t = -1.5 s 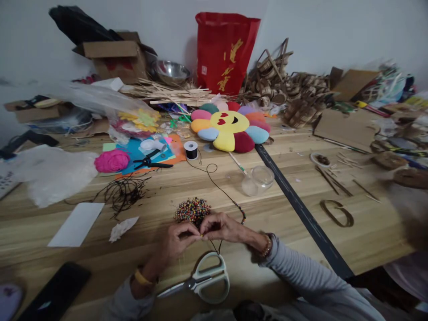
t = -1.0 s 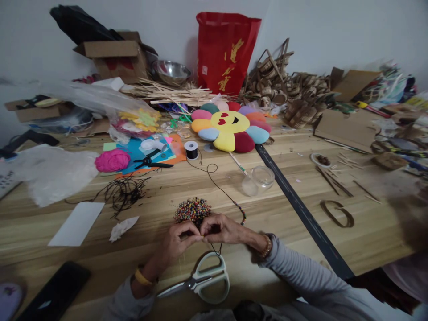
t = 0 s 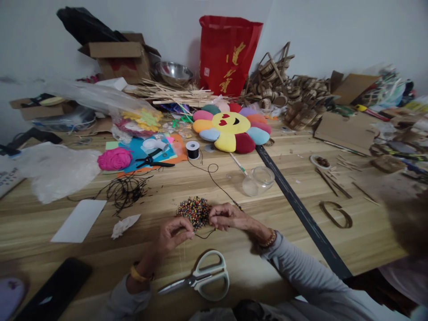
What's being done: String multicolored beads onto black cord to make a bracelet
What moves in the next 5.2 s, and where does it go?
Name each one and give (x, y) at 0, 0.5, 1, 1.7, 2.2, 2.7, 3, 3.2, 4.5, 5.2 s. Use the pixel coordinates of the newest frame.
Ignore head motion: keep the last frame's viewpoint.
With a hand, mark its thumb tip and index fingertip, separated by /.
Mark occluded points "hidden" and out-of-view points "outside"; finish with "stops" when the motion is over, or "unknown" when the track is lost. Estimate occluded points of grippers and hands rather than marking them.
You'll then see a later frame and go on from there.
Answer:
black cord with strung beads: (237, 205) (231, 199) (234, 203) (243, 212) stops
left hand: (194, 233)/(189, 237) (194, 234)/(189, 237) (194, 234)/(188, 237) (196, 233)/(194, 238) (196, 235)/(195, 240) (191, 233)/(193, 237) (186, 235)/(189, 240) (189, 234)/(191, 237) (194, 227)/(194, 228) (195, 228)/(194, 227)

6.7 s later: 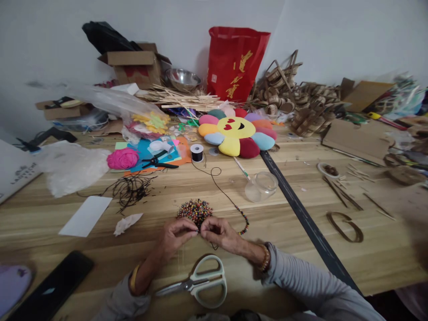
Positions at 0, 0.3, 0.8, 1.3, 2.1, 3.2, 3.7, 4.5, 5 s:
black cord with strung beads: (244, 216) (245, 216) (244, 215) (244, 217) (243, 215) (238, 216) (232, 215) (225, 202) (240, 217)
left hand: (196, 234)/(196, 233) (197, 236)/(197, 234) (197, 234)/(196, 238) (197, 235)/(195, 239) (212, 238)/(217, 241) unknown
right hand: (201, 234)/(204, 237) (201, 234)/(204, 237) (200, 237)/(202, 234) (204, 231)/(213, 234) (206, 225)/(207, 225) (202, 226)/(205, 226) (204, 226)/(207, 225) (211, 223)/(211, 222) (204, 234)/(206, 231)

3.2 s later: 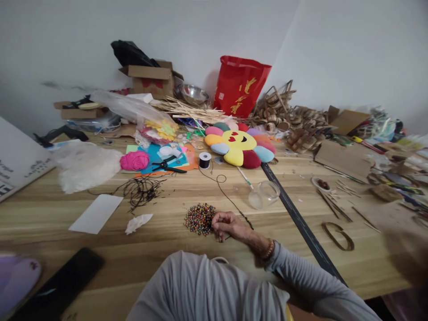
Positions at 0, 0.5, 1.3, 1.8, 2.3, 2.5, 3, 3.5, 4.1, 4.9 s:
black cord with strung beads: (247, 219) (241, 217) (236, 205) (249, 219) (249, 218) (249, 218) (246, 216) (240, 210) (252, 221) (254, 223)
right hand: (213, 227)/(215, 228) (215, 227)/(216, 227) (224, 224)/(222, 223) (217, 233)/(218, 231) (217, 226)/(217, 228) (215, 227)/(216, 230) (229, 236)/(228, 238) (233, 241)/(229, 230) (211, 232)/(211, 234) (215, 227)/(216, 231)

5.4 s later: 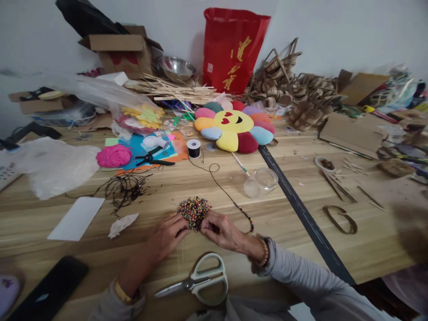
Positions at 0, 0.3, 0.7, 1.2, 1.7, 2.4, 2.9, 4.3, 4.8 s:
left hand: (187, 227)/(187, 231) (192, 225)/(192, 229) (193, 225)/(195, 228) (193, 225)/(195, 227) (194, 228)/(195, 228) (195, 228)/(194, 227) (195, 228)/(195, 228) (197, 231)/(196, 235) (198, 233)/(195, 236)
right hand: (204, 230)/(206, 235) (204, 229)/(206, 234) (204, 229)/(207, 234) (203, 229)/(206, 231) (200, 229)/(204, 230) (201, 229)/(205, 232) (200, 230)/(204, 231) (200, 237)/(203, 235) (199, 238)/(204, 237)

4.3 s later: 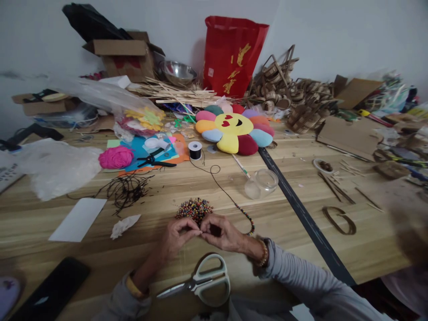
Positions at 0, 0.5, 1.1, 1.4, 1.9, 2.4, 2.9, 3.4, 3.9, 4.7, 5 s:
left hand: (199, 231)/(198, 235) (200, 233)/(197, 237) (201, 231)/(198, 235) (198, 227)/(195, 231) (190, 225)/(193, 229) (192, 223)/(193, 228) (193, 222)/(193, 225) (196, 226)/(198, 226) (197, 228)/(197, 228) stops
right hand: (202, 237)/(205, 235) (202, 239)/(206, 237) (202, 234)/(202, 234) (204, 230)/(206, 234) (206, 224)/(208, 227) (205, 225)/(209, 227) (205, 224)/(209, 228) (203, 227)/(206, 230) (203, 230)/(206, 233) stops

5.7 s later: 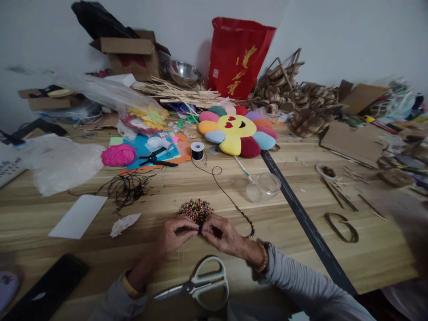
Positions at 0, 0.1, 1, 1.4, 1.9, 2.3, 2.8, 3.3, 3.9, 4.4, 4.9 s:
right hand: (202, 233)/(205, 237) (203, 232)/(205, 236) (204, 231)/(204, 235) (207, 231)/(205, 234) (206, 231)/(205, 234) (205, 231)/(204, 234) (205, 232)/(204, 236) (204, 234)/(204, 237) (204, 239)/(202, 234) (202, 240)/(203, 239) (211, 236)/(211, 239)

